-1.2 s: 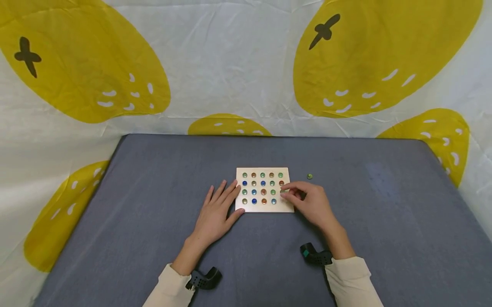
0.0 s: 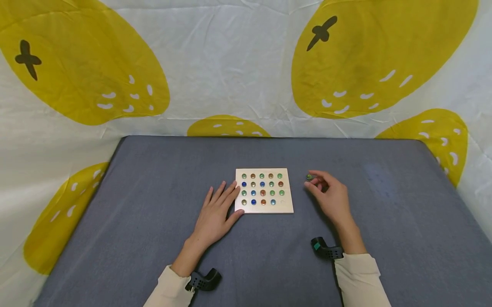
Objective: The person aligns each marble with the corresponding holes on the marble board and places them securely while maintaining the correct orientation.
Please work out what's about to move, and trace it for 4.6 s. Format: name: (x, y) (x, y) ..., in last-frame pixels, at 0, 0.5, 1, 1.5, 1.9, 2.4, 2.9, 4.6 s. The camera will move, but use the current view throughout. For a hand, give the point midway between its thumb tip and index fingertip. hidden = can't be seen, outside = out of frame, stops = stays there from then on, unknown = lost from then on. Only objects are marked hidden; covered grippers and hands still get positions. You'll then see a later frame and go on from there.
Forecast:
green glass marble: (309, 177) (309, 177) (308, 181) (308, 182) (308, 183) (308, 184) (306, 184) (289, 197)
right hand: (313, 178) (314, 179) (313, 181) (313, 183) (313, 184) (312, 185) (311, 185) (294, 199)

